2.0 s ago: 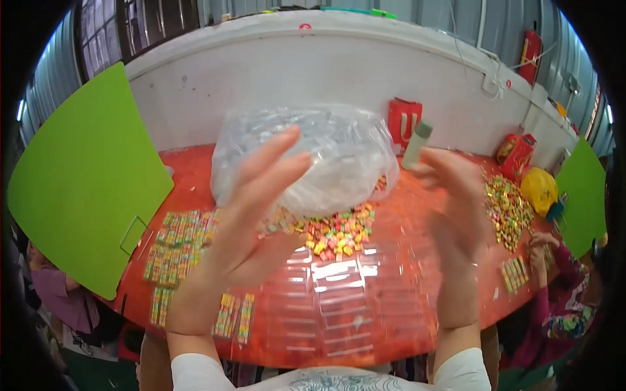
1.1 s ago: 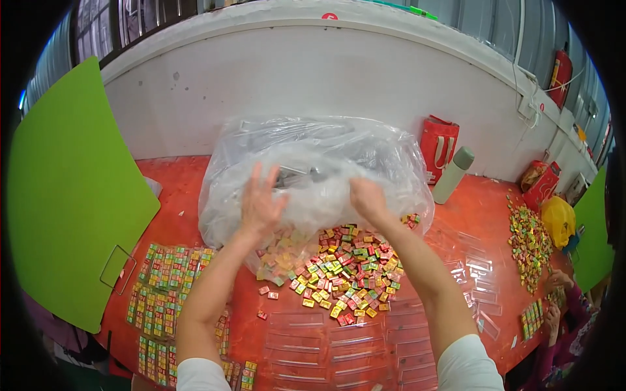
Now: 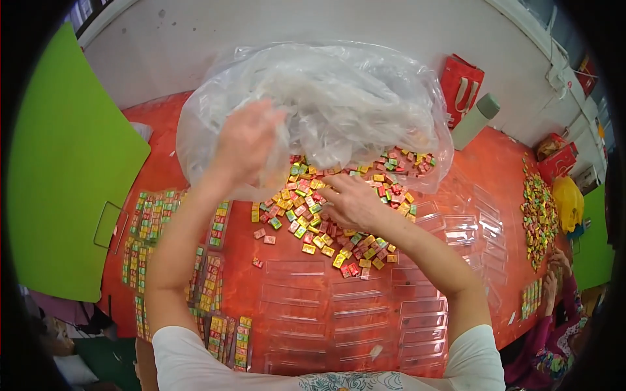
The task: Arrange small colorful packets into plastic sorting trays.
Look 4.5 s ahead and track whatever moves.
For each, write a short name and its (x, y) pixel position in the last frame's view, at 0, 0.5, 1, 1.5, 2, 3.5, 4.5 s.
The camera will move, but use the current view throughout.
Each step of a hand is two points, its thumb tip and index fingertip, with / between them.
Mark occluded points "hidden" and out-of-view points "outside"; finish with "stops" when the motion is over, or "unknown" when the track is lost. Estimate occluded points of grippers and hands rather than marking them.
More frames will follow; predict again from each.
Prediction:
large clear plastic bag: (315, 115) (302, 113) stops
left hand: (274, 140)/(281, 115) (247, 159)/(257, 140) (258, 218)/(264, 206) (282, 224)/(280, 216) (255, 253)/(256, 243) (293, 238)/(294, 215) (279, 207)/(279, 198)
right hand: (328, 208)/(323, 191) (279, 226)/(276, 209) (327, 222)/(320, 205) (358, 227)/(352, 207) (319, 241)/(316, 228) (316, 227)/(323, 222) (321, 206)/(325, 203)

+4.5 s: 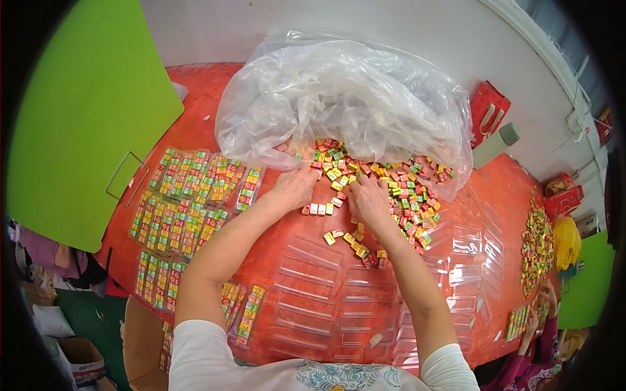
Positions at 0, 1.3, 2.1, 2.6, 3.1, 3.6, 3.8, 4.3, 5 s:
clear plastic sorting tray: (315, 249) (315, 249) (315, 249) (315, 249) (316, 262) (327, 260) (330, 256) (319, 245) (315, 244)
row of small colorful packets: (317, 209) (325, 209) (319, 208) (328, 239) (326, 251) (333, 255) (334, 252) (318, 241) (316, 240)
left hand: (308, 187)/(310, 178) (320, 216)/(319, 197) (309, 217)/(314, 201) (313, 243)/(319, 233) (306, 247)/(317, 239) (329, 260)/(337, 238) (331, 263)/(342, 256) (314, 253)/(324, 247) (310, 253)/(323, 245)
right hand: (348, 193)/(352, 191) (344, 203)/(347, 199) (332, 214)/(330, 203) (334, 250)/(335, 239) (342, 259)/(341, 251) (352, 236)/(355, 234) (347, 237)/(347, 230) (341, 235)/(343, 226) (335, 250)/(336, 238)

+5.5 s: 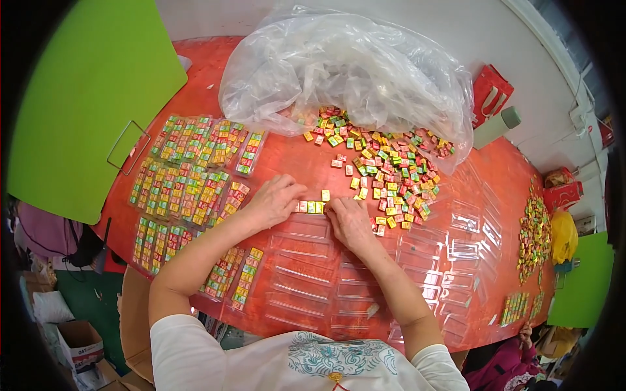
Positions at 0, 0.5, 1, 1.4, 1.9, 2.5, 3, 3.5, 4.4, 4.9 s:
clear plastic sorting tray: (309, 208) (311, 204) (312, 201) (315, 200) (289, 161) (255, 138) (249, 149) stops
row of small colorful packets: (309, 207) (312, 203) (313, 200) (316, 200) (290, 160) (256, 137) (249, 149) stops
left hand: (296, 202)/(304, 191) (294, 212)/(303, 197) (294, 209)/(304, 195) (300, 204)/(309, 188) (282, 174)/(286, 152) (259, 149)/(248, 130) (231, 142)/(224, 129) (215, 146)/(210, 131) (313, 181)/(324, 159) (318, 182)/(327, 173)
right hand: (329, 212)/(330, 209) (328, 207)/(327, 201) (329, 201)/(329, 198) (337, 197)/(335, 191) (344, 192)/(340, 186) (343, 195)/(339, 189) (343, 195)/(340, 190) (343, 198)/(341, 193) (352, 197)/(358, 184) (348, 184)/(349, 176)

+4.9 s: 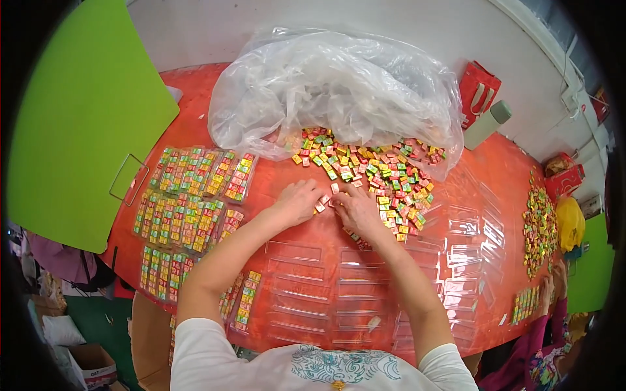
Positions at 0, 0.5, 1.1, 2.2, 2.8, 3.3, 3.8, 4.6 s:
left hand: (312, 202)/(319, 193) (308, 219)/(302, 205) (312, 214)/(307, 203) (320, 208)/(320, 200) (306, 214)/(303, 199) (319, 213)/(318, 196) (326, 212)/(321, 195) (330, 185)/(326, 176)
right hand: (340, 201)/(340, 193) (334, 209)/(341, 203) (330, 205)/(336, 200) (344, 209)/(352, 204) (327, 205)/(333, 197) (336, 204)/(343, 201) (350, 180)/(355, 174) (349, 179)/(353, 175)

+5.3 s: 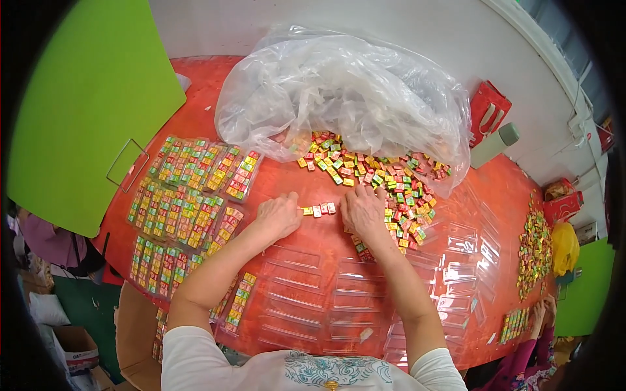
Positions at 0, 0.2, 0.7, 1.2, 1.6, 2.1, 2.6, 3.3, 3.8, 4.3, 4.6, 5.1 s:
clear plastic sorting tray: (294, 258) (294, 258) (294, 258) (294, 258) (294, 258) (294, 258) (307, 240) (309, 237) (313, 240) (316, 240) (325, 239) (316, 224)
row of small colorful packets: (319, 209) (321, 209) (325, 208) (320, 208) (319, 209) (320, 206) (322, 208) (321, 217) (313, 239) (318, 240) (326, 239) (318, 223)
left hand: (298, 208)/(288, 204) (301, 211)/(294, 201) (305, 211)/(299, 200) (298, 214)/(297, 193) (294, 216)/(292, 204) (287, 217)/(283, 204) (305, 219)/(307, 194) (314, 223)/(314, 211) (294, 236)/(298, 218) (293, 245)/(302, 229) (322, 246)/(333, 230) (311, 238)/(316, 223)
right hand: (344, 198)/(352, 199) (344, 204)/(348, 202) (348, 211)/(348, 201) (339, 211)/(338, 204) (339, 215)/(337, 201) (324, 232)/(325, 216) (335, 224)/(338, 214) (330, 219)/(336, 215) (337, 240)/(336, 226) (343, 230)/(340, 222) (349, 199)/(356, 194) (326, 226)/(334, 223)

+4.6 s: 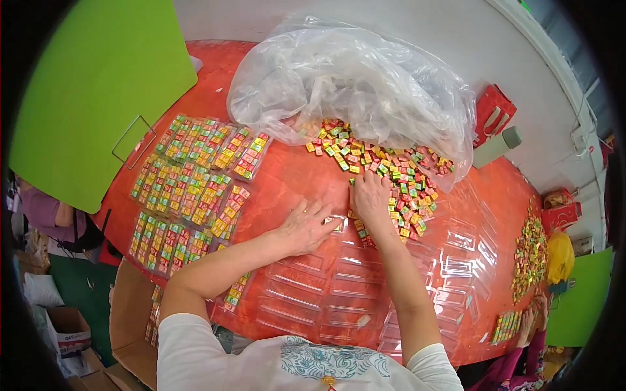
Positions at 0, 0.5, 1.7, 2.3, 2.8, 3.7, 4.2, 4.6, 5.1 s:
clear plastic sorting tray: (329, 222) (321, 207) (313, 201) (239, 147) (230, 141) (229, 149) stops
row of small colorful packets: (330, 222) (323, 206) (316, 200) (239, 147) (230, 141) (229, 149) stops
left hand: (325, 230)/(336, 214) (314, 222)/(320, 206) (310, 212)/(316, 195) (243, 151)/(241, 144) (262, 163)/(264, 145) (370, 231)/(380, 205) (320, 194)/(326, 170) (322, 191)/(332, 176) (312, 208)/(317, 194)
right hand: (353, 186)/(360, 182) (330, 211)/(338, 208) (344, 206)/(346, 204) (346, 210)/(348, 207) (348, 204)/(350, 202) (382, 209)/(383, 200) (366, 216)/(369, 205) (338, 217)/(349, 205) (343, 219)/(351, 209)

